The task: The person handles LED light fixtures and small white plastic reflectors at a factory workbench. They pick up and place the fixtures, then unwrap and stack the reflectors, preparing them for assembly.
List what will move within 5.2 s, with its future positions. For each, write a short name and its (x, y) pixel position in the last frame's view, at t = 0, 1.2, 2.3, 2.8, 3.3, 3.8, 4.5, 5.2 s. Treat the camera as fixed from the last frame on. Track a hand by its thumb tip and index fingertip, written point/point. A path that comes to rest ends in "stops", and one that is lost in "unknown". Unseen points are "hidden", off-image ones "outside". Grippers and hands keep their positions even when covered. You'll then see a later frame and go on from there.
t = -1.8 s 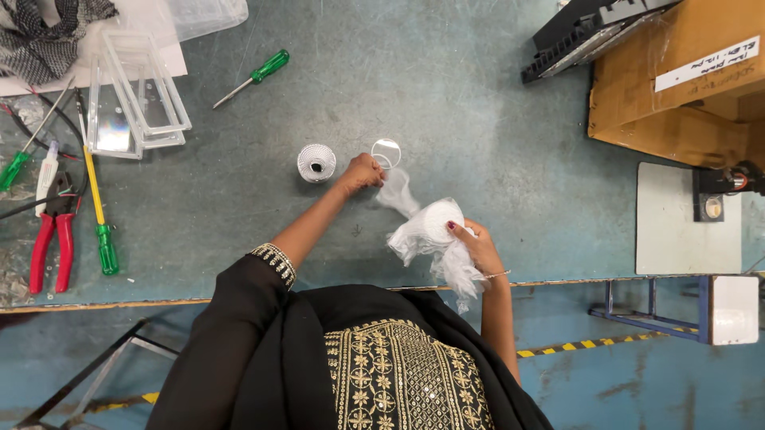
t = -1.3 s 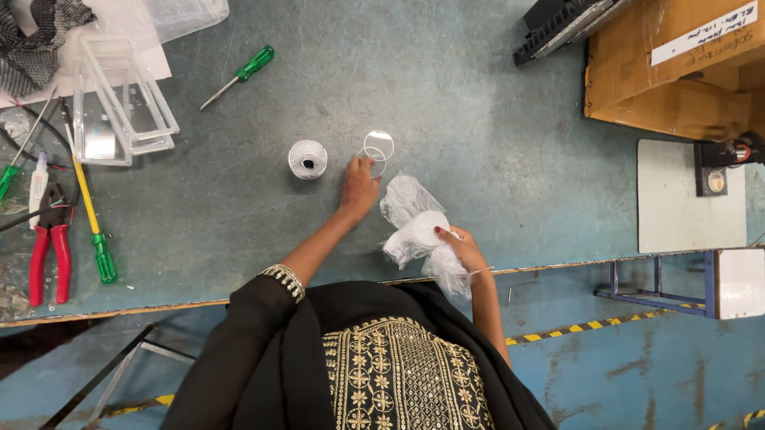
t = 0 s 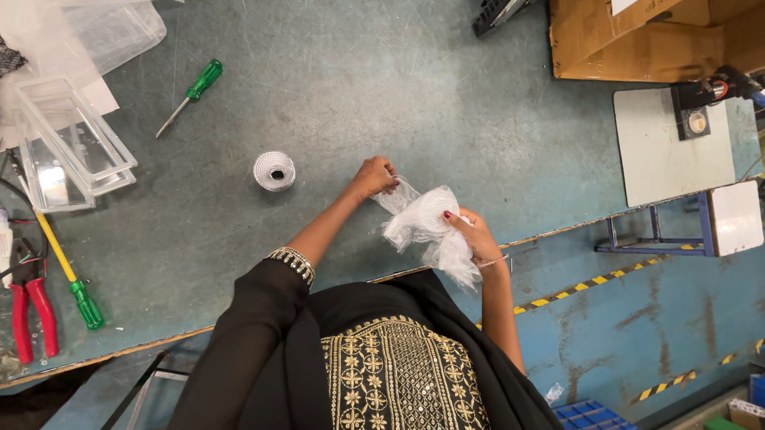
large crumpled plastic wrap: (433, 232) (376, 212) (372, 228) (378, 239) (371, 252) (372, 251) (363, 248) (360, 256)
bundle of white rings: (435, 209) (375, 194) (372, 217) hidden hidden hidden hidden hidden
left hand: (396, 180)/(393, 175) (355, 191)/(361, 182) (343, 212)/(334, 201) (359, 213)/(350, 210) (355, 223)/(354, 222) (362, 227)/(360, 221) (355, 220)/(346, 218) (359, 231)/(356, 228)
right hand: (449, 216)/(438, 213) (388, 185)/(390, 185) (378, 215)/(375, 213) (375, 231)/(380, 224) (374, 240)/(376, 236) (378, 252)/(387, 254) (370, 249)/(378, 251) (356, 250)/(355, 239)

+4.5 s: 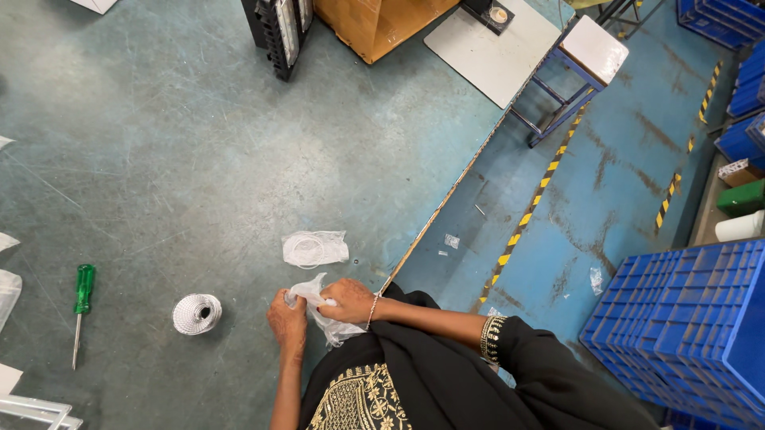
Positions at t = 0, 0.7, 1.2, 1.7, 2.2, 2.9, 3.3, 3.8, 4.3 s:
left hand: (301, 293)/(294, 296) (312, 298)/(310, 297) (315, 300)/(308, 297) (312, 299)/(302, 298) (304, 301)/(298, 296) (302, 304)/(297, 300) (301, 305)/(297, 302) (299, 307)/(295, 301) (287, 295)/(278, 289)
right hand: (322, 310)/(332, 305) (317, 318)/(313, 308) (326, 316)/(323, 305) (322, 316)/(334, 310) (321, 318)/(316, 306) (319, 320)/(323, 315) (318, 322)/(322, 316) (317, 324)/(318, 314) (307, 300)/(316, 291)

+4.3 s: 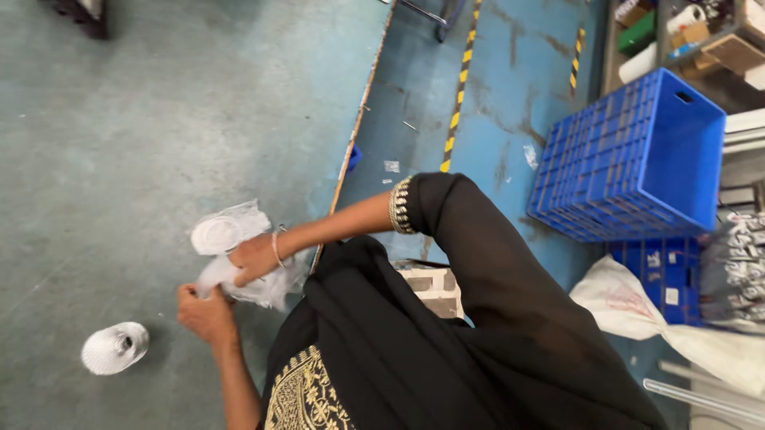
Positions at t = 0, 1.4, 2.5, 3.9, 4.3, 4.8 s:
large crumpled plastic wrap: (249, 281) (201, 249) (203, 266) (223, 276) (247, 282) (249, 266)
left hand: (215, 289)/(201, 288) (143, 234)/(135, 232) (143, 225)/(135, 216) (153, 265)/(147, 255) (176, 264)/(170, 260) (192, 258)/(189, 251)
right hand: (240, 286)/(249, 271) (165, 252)/(173, 233) (181, 250)/(192, 241) (200, 284)/(206, 275) (208, 277)/(223, 274) (220, 272)/(225, 269)

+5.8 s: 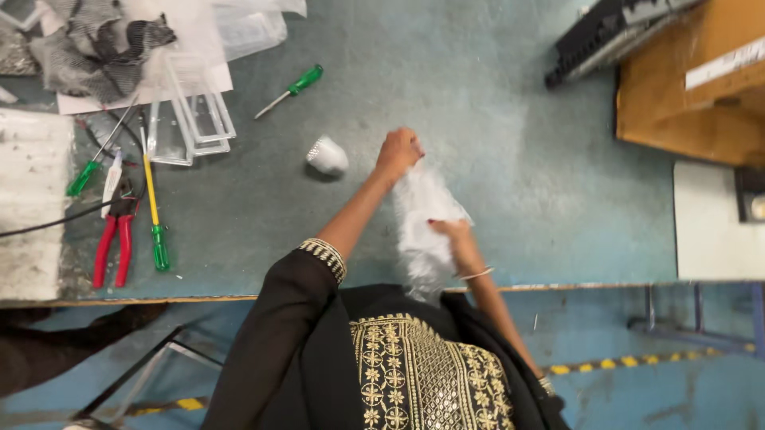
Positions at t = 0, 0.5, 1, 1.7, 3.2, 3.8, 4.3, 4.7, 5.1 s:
large crumpled plastic wrap: (423, 227) (443, 232) (432, 197) (423, 191) (452, 228) (462, 214) (460, 212) (458, 206) (462, 213)
bundle of white rings: hidden (453, 220) (431, 187) (420, 197) (435, 193) (435, 199) stops
left hand: (415, 150)/(411, 152) (396, 171)/(403, 183) (370, 162)/(378, 171) (415, 162)/(417, 169) (422, 181)/(422, 182) (418, 192)/(422, 192) (424, 193)/(426, 194) (448, 189)/(454, 167) (447, 191)/(441, 184)
right hand: (437, 226)/(427, 225) (452, 226)/(449, 213) (436, 196)/(434, 179) (431, 196)/(424, 198) (470, 197)/(468, 207) (483, 196)/(483, 203) (470, 197)/(474, 196) (473, 195)/(476, 191) (481, 195)/(482, 190)

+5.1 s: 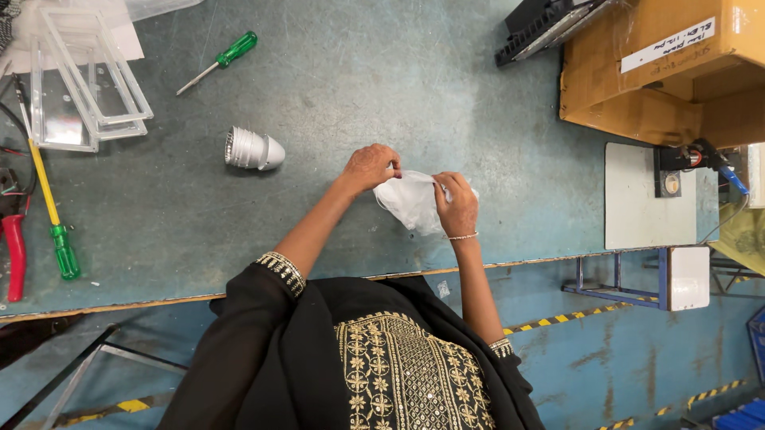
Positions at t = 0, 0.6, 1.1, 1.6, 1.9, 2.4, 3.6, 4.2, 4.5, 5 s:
large crumpled plastic wrap: (417, 201) (406, 211) (409, 204) (423, 191) (454, 201) (468, 235) (445, 231) (435, 233) (444, 227) (441, 190)
small thin plastic wrapper: hidden hidden hidden hidden hidden hidden (407, 189) (410, 190) (438, 209) (442, 183)
left hand: (401, 177)/(396, 169) (402, 173)/(402, 169) (408, 177)/(405, 167) (380, 168)/(374, 172) (400, 186)/(390, 166) (411, 165)/(405, 162) (396, 165)/(397, 160) (387, 166)/(390, 162) (387, 165)/(388, 162) (441, 164)/(456, 167)
right hand: (435, 183)/(437, 177) (423, 191)/(432, 181) (420, 182)/(426, 177) (447, 172)/(451, 172) (486, 173)/(489, 177) (493, 204)/(483, 208) (427, 182)/(430, 182) (430, 176)/(434, 180) (447, 175)/(450, 178) (467, 147)/(461, 158)

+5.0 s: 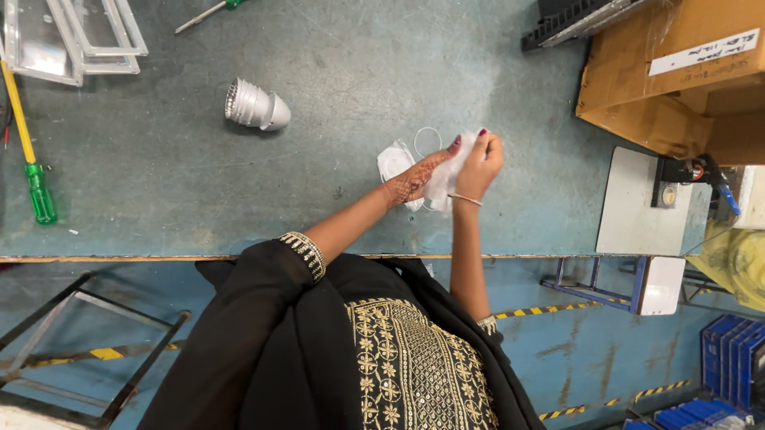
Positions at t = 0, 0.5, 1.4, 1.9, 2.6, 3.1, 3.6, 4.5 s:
large crumpled plastic wrap: (449, 174) (398, 151) (339, 182) (316, 188) (329, 184) (252, 214) (175, 303) (323, 210)
small thin plastic wrapper: (452, 167) (398, 151) (339, 182) (316, 188) (329, 184) (252, 214) (175, 303) (323, 210)
clear round lens: (428, 141) (428, 141) (425, 141) (417, 156) (439, 191) hidden hidden hidden
left hand: (454, 148)/(468, 153) (399, 136)/(400, 131) (348, 169)/(347, 167) (323, 177)/(320, 172) (338, 165)/(332, 157) (276, 210)/(275, 191) (217, 312)/(211, 305) (327, 175)/(348, 146)
right hand: (483, 133)/(475, 144) (399, 162)/(407, 140) (413, 144)/(445, 137) (409, 157)/(421, 143) (430, 198)/(454, 177) (423, 220)/(427, 189) (400, 250)/(395, 246) (295, 215)/(312, 174)

